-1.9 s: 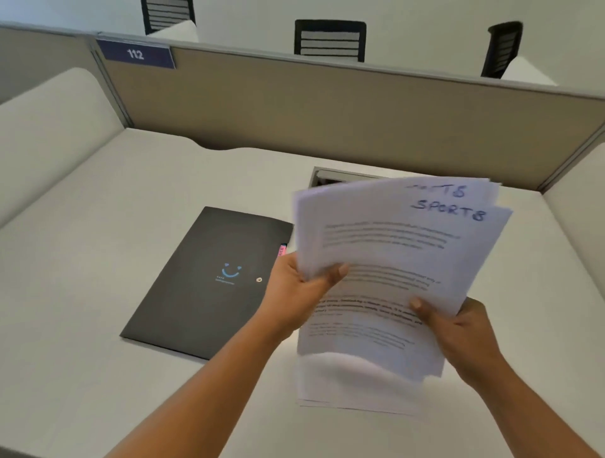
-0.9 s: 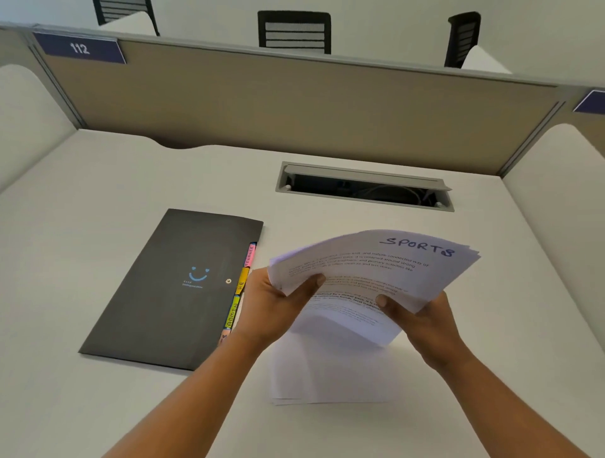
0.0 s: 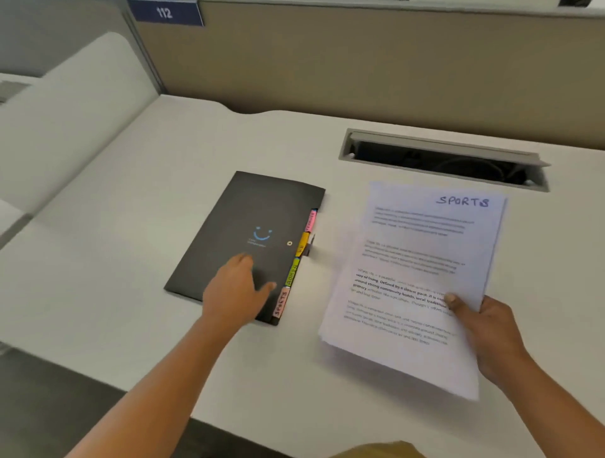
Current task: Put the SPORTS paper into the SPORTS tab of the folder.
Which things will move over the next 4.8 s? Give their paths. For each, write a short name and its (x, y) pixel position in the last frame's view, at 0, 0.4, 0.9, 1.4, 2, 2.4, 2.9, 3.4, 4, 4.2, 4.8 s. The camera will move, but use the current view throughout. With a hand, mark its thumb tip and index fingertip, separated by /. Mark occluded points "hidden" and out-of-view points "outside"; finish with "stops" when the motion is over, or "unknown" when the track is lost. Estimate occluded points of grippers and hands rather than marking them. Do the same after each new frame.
black tabbed folder with smiley logo: (249, 244) (247, 245) (248, 243) (250, 243) (248, 238) (247, 239) (248, 236) (244, 237) (246, 233) (253, 228) (273, 234)
printed sheets labeled SPORTS: (418, 281) (404, 293) (402, 297) (398, 297) (399, 297) (399, 298) (400, 297) (400, 279) (398, 283) (395, 265) (380, 252)
left hand: (276, 281)/(256, 261) (288, 298)/(248, 263) (279, 304)/(250, 267) (265, 314)/(259, 283) (273, 296)/(258, 264) (257, 306)/(260, 272) (224, 314)/(245, 289) (256, 319)/(244, 287) (234, 298)/(240, 272) (233, 267)/(241, 256) (272, 274)/(279, 264)
right hand: (445, 295)/(442, 293) (428, 304)/(423, 300) (425, 302)/(423, 300) (427, 302)/(425, 301) (424, 301)/(422, 301) (426, 305)/(424, 303) (437, 315)/(419, 303) (433, 298)/(422, 283) (431, 285)/(424, 280) (432, 264)/(423, 259) (419, 226)/(412, 227)

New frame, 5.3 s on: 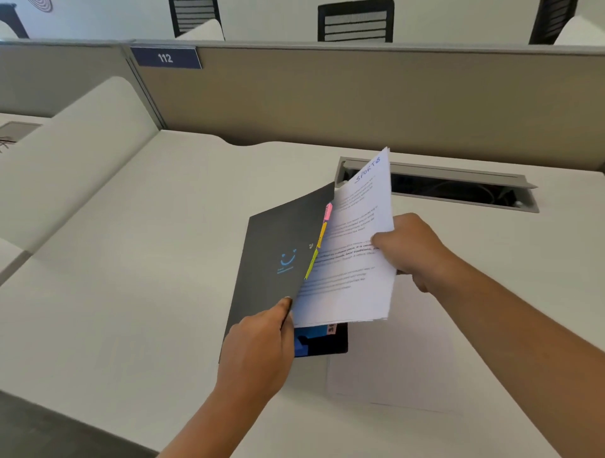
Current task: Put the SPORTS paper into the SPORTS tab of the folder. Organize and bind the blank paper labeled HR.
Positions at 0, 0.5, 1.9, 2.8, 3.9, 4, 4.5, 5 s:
black tabbed folder with smiley logo: (279, 271) (281, 267) (274, 264) (266, 263) stops
printed sheets labeled SPORTS: (350, 255) (323, 269) (308, 283) hidden hidden hidden hidden hidden
blank sheets labeled HR: (389, 340) (389, 340) (389, 340) (392, 320) (406, 327) (412, 327) (409, 329) (402, 345)
left hand: (288, 314)/(291, 300) (291, 309)/(296, 294) (280, 292)/(282, 264) (367, 357)/(342, 311) (375, 370)/(346, 318) (374, 365)/(347, 316) (347, 288)/(352, 296) (335, 300)/(362, 305)
right hand: (382, 239)/(366, 235) (332, 241)/(342, 232) (319, 279)/(325, 257) (431, 334)/(453, 339) (441, 331)/(451, 332) (448, 332)/(464, 345) (463, 331)/(470, 345) (449, 340)/(454, 315)

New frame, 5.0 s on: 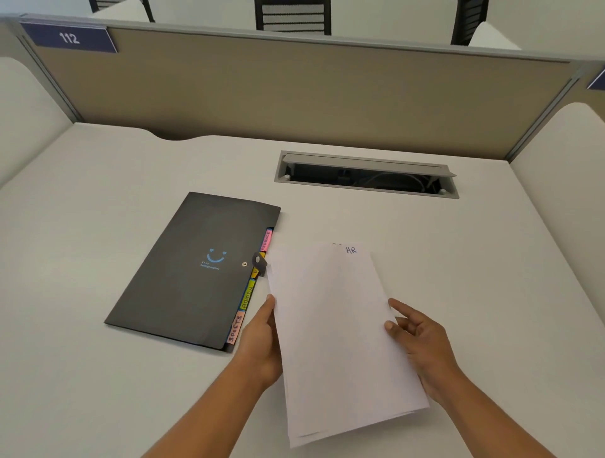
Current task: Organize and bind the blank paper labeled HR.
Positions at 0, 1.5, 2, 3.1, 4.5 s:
blank sheets labeled HR: (338, 335) (344, 344) (351, 339) (363, 334) (450, 308)
left hand: (275, 298)/(302, 299) (283, 307)/(307, 310) (292, 312)/(297, 322) (313, 300)/(319, 298) (334, 319)/(308, 264)
right hand: (383, 324)/(388, 299) (382, 331)/(386, 308) (399, 324)/(404, 326) (398, 310)/(394, 301) (466, 307)/(454, 303)

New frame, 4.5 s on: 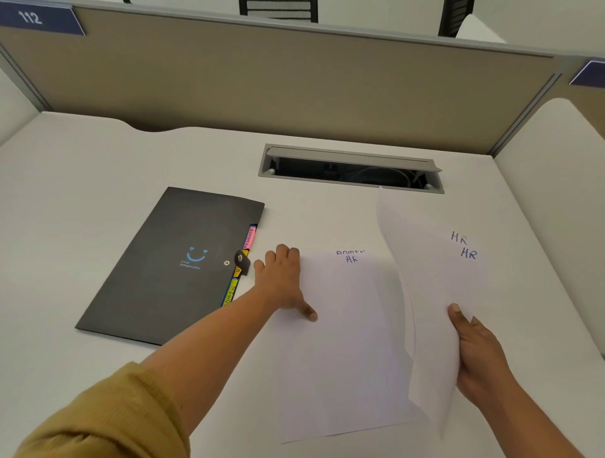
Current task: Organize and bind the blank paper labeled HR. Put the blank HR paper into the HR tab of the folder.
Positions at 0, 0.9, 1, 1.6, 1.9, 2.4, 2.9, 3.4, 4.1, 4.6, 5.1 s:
blank sheets labeled HR: (435, 307) (380, 295) (372, 294) (372, 277) (368, 253) (372, 254) (377, 262) (382, 232) (362, 248) (363, 247) (360, 243)
left hand: (319, 318)/(293, 262) (302, 242)/(314, 241) (300, 236)/(318, 239) (279, 179)/(324, 207) (324, 235)/(326, 226) (325, 249)/(332, 241) (327, 272)/(331, 260) (211, 227)/(207, 228) (236, 247)/(199, 244) (240, 260)/(200, 249) (217, 280)/(208, 242)
right hand: (451, 304)/(439, 300) (432, 289)/(417, 280) (424, 285)/(412, 269) (426, 257)/(416, 257) (413, 247)/(424, 220) (401, 267)/(413, 241) (379, 289)/(384, 269) (402, 254)/(402, 268) (379, 266)/(382, 258) (380, 264)/(380, 259) (376, 261)/(378, 254)

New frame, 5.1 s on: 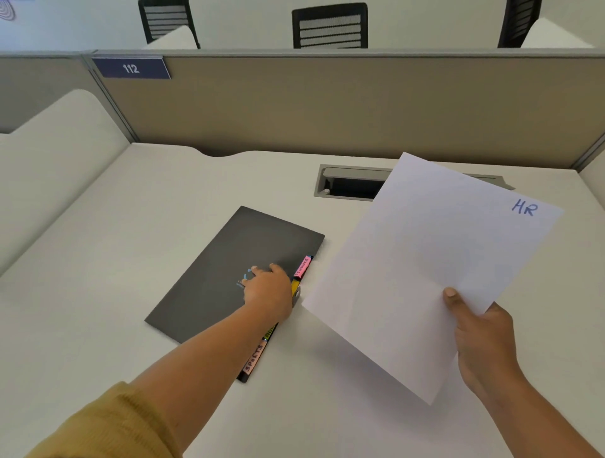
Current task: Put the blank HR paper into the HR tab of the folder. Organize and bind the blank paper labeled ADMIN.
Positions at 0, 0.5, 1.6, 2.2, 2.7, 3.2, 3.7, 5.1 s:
black tabbed folder with smiley logo: (236, 283) (238, 286) (247, 292) (254, 291) stops
blank sheets labeled HR: (427, 269) (420, 278) (325, 278) (291, 280) (284, 287) hidden hidden hidden
blank sheets labeled ADMIN: (404, 408) (404, 408) (404, 408) (404, 408) (404, 408) (404, 408) (415, 381) (391, 371)
left hand: (277, 298)/(268, 261) (256, 274)/(266, 271) (265, 251)/(266, 252) (269, 249)/(272, 243) (275, 250)/(279, 233) (315, 290)/(303, 275) (372, 354)/(331, 333) (348, 327)/(352, 319)
right hand: (447, 289)/(448, 282) (443, 295)/(441, 289) (361, 262)/(352, 260) (302, 286)/(307, 272) (282, 290)/(288, 269) (377, 307)/(375, 293) (450, 363)/(474, 380) (427, 334)/(445, 318)

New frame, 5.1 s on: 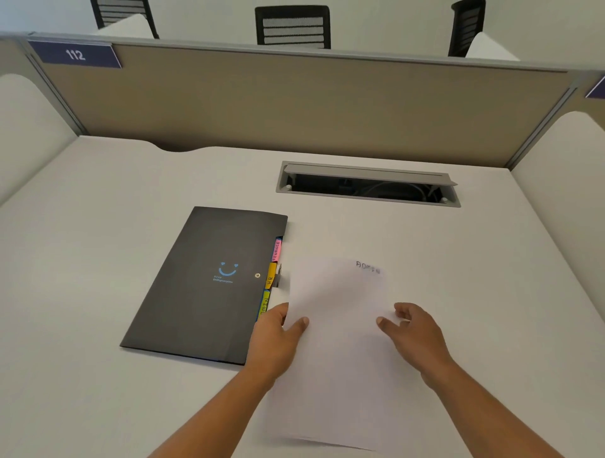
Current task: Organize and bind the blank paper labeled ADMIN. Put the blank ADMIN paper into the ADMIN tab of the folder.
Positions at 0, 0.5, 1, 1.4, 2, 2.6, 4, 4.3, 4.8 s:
blank sheets labeled ADMIN: (336, 348) (359, 331) (353, 338) (349, 329) (341, 307) (335, 349) (356, 276) (352, 292) (352, 292)
left hand: (306, 315)/(310, 308) (318, 301)/(338, 303) (319, 306)/(335, 308) (282, 312)/(279, 294) (319, 290)/(329, 308) (302, 316)/(310, 312) (266, 254)/(265, 248) (264, 304)/(220, 267) (257, 312)/(219, 282)
right hand: (379, 318)/(396, 303) (314, 320)/(328, 294) (332, 318)/(324, 311) (413, 284)/(410, 286) (315, 312)/(315, 304) (364, 316)/(372, 320) (400, 289)/(398, 301) (399, 292)/(394, 293) (398, 294)/(395, 295)

